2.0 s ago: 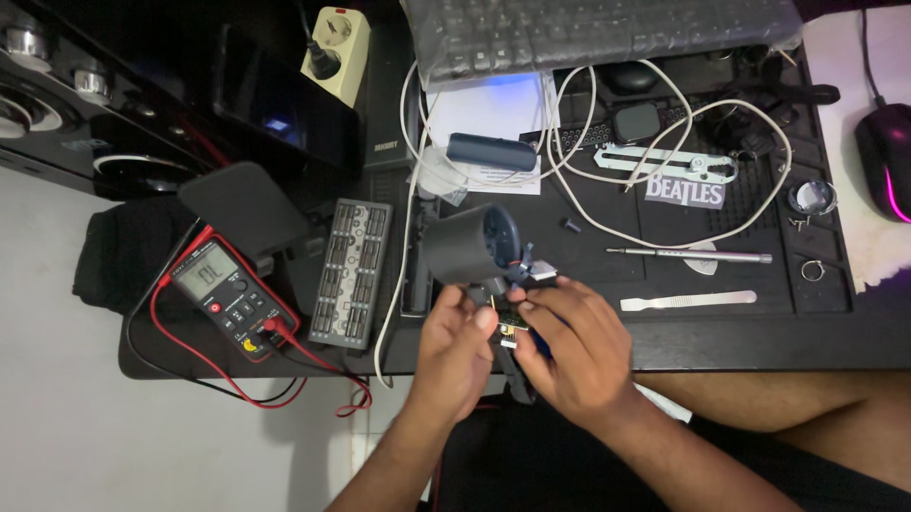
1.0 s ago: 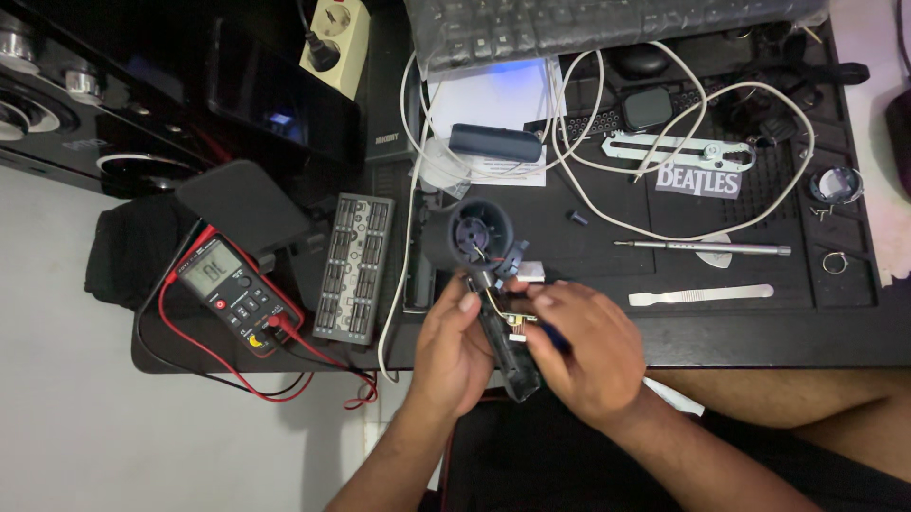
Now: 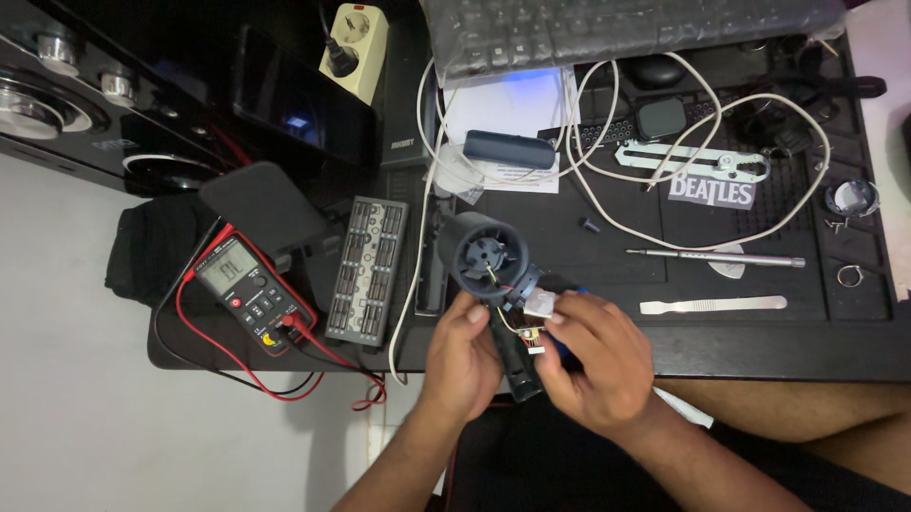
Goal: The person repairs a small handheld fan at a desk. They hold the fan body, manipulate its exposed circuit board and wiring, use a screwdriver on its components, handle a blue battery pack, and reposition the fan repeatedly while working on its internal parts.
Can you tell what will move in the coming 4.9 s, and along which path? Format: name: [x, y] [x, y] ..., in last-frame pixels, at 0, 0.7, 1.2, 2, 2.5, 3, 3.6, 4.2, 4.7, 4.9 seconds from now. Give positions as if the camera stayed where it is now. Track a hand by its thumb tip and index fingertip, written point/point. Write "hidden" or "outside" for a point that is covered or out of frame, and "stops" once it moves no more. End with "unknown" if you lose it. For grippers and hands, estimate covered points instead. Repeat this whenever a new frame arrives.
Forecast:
dark blue-grey handheld fan with wired circuit board and battery: [495, 280] [502, 291] [528, 303] [544, 321] [546, 326] stops
left hand: [480, 310]/[506, 274] [487, 320]/[518, 286] [514, 335]/[533, 303] [525, 348]/[545, 317] [530, 353]/[552, 324] [534, 357]/[557, 321] [533, 353]/[557, 319] [529, 351]/[558, 321] [531, 350]/[561, 319] [535, 354]/[569, 322]
right hand: [540, 334]/[556, 316] [547, 345]/[566, 322] [568, 356]/[587, 345] [579, 368]/[607, 359] [582, 380]/[610, 368] [593, 386]/[622, 371] [594, 381]/[620, 362] [592, 383]/[618, 365] [602, 390]/[623, 363] [619, 398]/[637, 368]

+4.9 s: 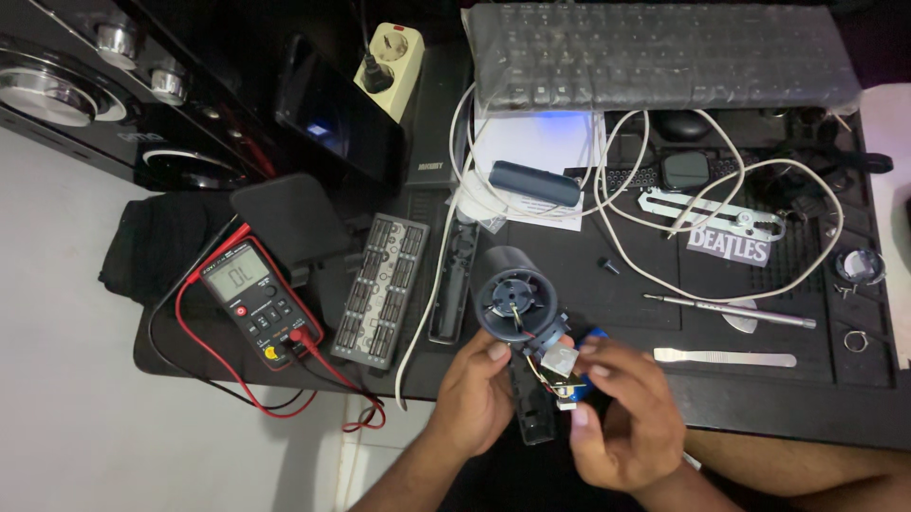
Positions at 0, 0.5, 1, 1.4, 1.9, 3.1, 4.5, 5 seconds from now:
dark blue-grey handheld fan with wired circuit board and battery: [518, 323] [529, 314] [531, 305] [524, 301] [520, 288] [519, 279] [523, 271] [524, 270]
flat metal pry spudger: [725, 357] [725, 357] [732, 348] [728, 357] [748, 320] [663, 322] [578, 345] [566, 335]
left hand: [503, 348]/[541, 320] [516, 338]/[554, 315] [522, 329]/[558, 309] [516, 331]/[552, 296] [507, 318]/[546, 284] [504, 312]/[535, 280] stops
right hand: [583, 400]/[605, 369] [794, 296]/[795, 289] [767, 368]/[759, 341] [750, 370]/[746, 345] [774, 343]/[778, 324] [664, 350]/[657, 304] [561, 338]/[568, 312] [556, 333]/[551, 304]

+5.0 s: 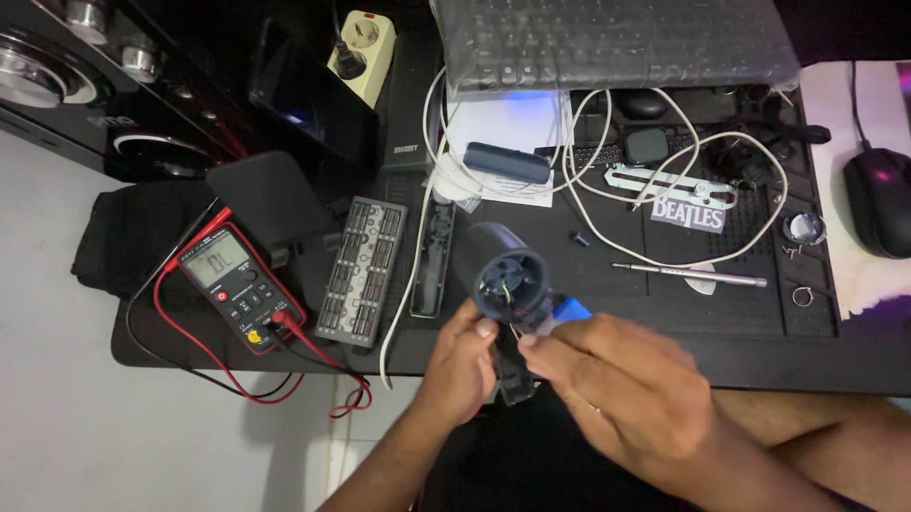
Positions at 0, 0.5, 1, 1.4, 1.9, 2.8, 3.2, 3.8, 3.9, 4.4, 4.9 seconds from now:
dark blue-grey handheld fan with wired circuit board and battery: [507, 290] [508, 290] [511, 288] [509, 288] [507, 296] [518, 299] [519, 299] [518, 299] [517, 299] [518, 305] [523, 309]
flat metal pry spudger: [549, 357] [576, 334] [551, 350] [615, 350] [688, 295] [609, 311] [604, 309] [631, 332] [628, 332] [622, 344] [566, 392]
left hand: [492, 328]/[516, 298] [493, 323]/[517, 291] [497, 327]/[516, 292] [495, 324]/[518, 289] [494, 323]/[526, 294] [511, 328]/[536, 301] [511, 332]/[538, 300] [510, 329]/[539, 303] [509, 332]/[536, 305] [511, 336]/[536, 307] [510, 342]/[535, 315]
right hand: [540, 365]/[535, 344] [572, 338]/[564, 316] [545, 350]/[540, 324] [614, 349]/[622, 335] [716, 297]/[703, 282] [597, 301]/[601, 290] [592, 297]/[595, 286] [634, 318]/[631, 308] [628, 319]/[630, 312] [613, 328]/[622, 320] [556, 407]/[561, 383]

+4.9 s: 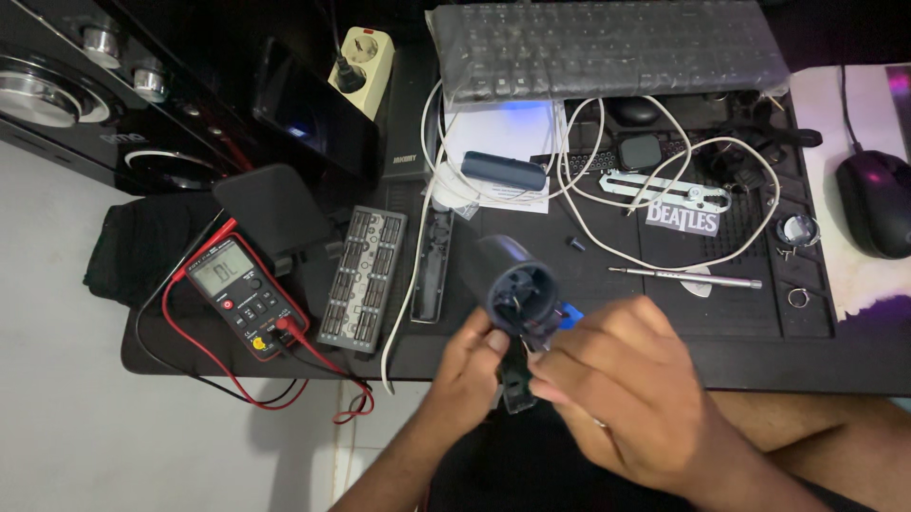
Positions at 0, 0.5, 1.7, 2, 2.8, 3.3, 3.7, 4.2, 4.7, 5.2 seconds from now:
flat metal pry spudger: [551, 373] [567, 371] [617, 354] [592, 334] [581, 405] [548, 375] [556, 387] [536, 371] [601, 415] [587, 385]
right hand: [541, 389]/[545, 363] [552, 383]/[558, 363] [605, 345]/[613, 333] [579, 322]/[591, 312] [565, 414]/[576, 394] [528, 390]/[538, 366] [538, 402]/[549, 379] [534, 396]/[531, 374] [573, 422]/[589, 396] [566, 394]/[578, 365]

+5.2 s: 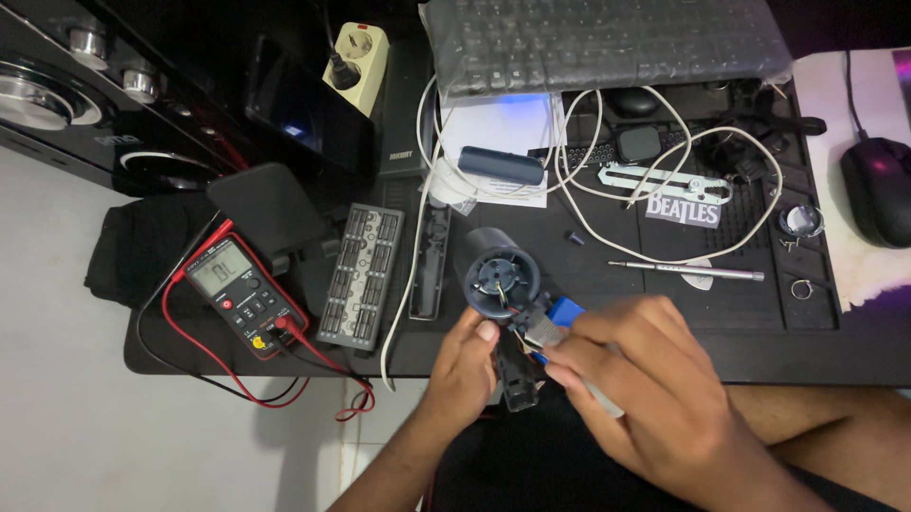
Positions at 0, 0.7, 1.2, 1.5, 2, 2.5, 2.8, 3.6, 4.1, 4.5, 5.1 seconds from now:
flat metal pry spudger: [572, 367] [568, 354] [579, 354] [583, 358] [656, 328] [875, 313] outside [874, 253] [793, 273] [632, 252] [531, 232]
left hand: [494, 325]/[519, 295] [498, 329]/[522, 298] [502, 332]/[527, 307] [498, 331]/[522, 300] [493, 320]/[519, 290] [496, 324]/[523, 293] [497, 329]/[522, 298] [486, 323]/[511, 299] [488, 325]/[515, 288] [483, 328]/[522, 295] [476, 331]/[518, 309]
right hand: [552, 377]/[563, 346] [543, 357]/[550, 329] [558, 352]/[558, 322] [558, 358]/[563, 333] [648, 327]/[651, 310] [876, 289]/[864, 272] outside unknown

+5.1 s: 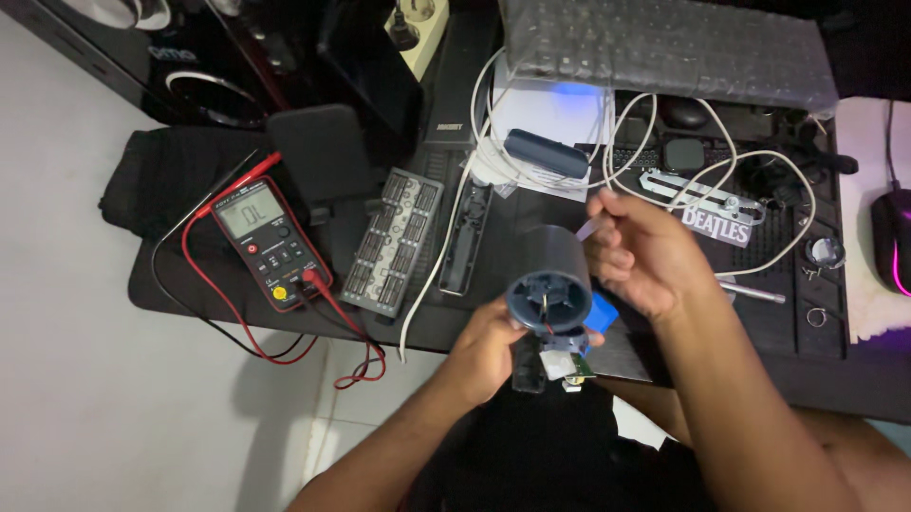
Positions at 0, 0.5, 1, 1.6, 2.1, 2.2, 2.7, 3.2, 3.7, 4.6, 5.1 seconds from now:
dark blue-grey handheld fan with wired circuit board and battery: [548, 299] [547, 306] [541, 309] [546, 286] [543, 289] [542, 287] [541, 284] [540, 282] [540, 283] [536, 278] [534, 271]
flat metal pry spudger: [591, 226] [582, 235] [592, 238] [753, 277] [727, 325] [728, 326] [684, 329] [641, 310] [635, 305] [711, 319] [686, 303]
left hand: [526, 317]/[572, 301] [522, 330]/[569, 319] [519, 327]/[568, 318] [519, 313]/[548, 294] [512, 305]/[547, 291] [506, 296]/[547, 288] [506, 285]/[547, 279] [508, 287]/[549, 279] [513, 286]/[547, 279] [510, 276]/[556, 277] [505, 262]/[561, 267]
right hand: [613, 198]/[601, 214] [586, 207]/[581, 230] [611, 199]/[603, 222] [743, 278]/[745, 260] [705, 322]/[716, 305] [701, 323]/[715, 305] [656, 322]/[678, 306] [606, 306]/[630, 281] [598, 296]/[617, 266] [684, 306]/[703, 287] [677, 303]/[674, 284]

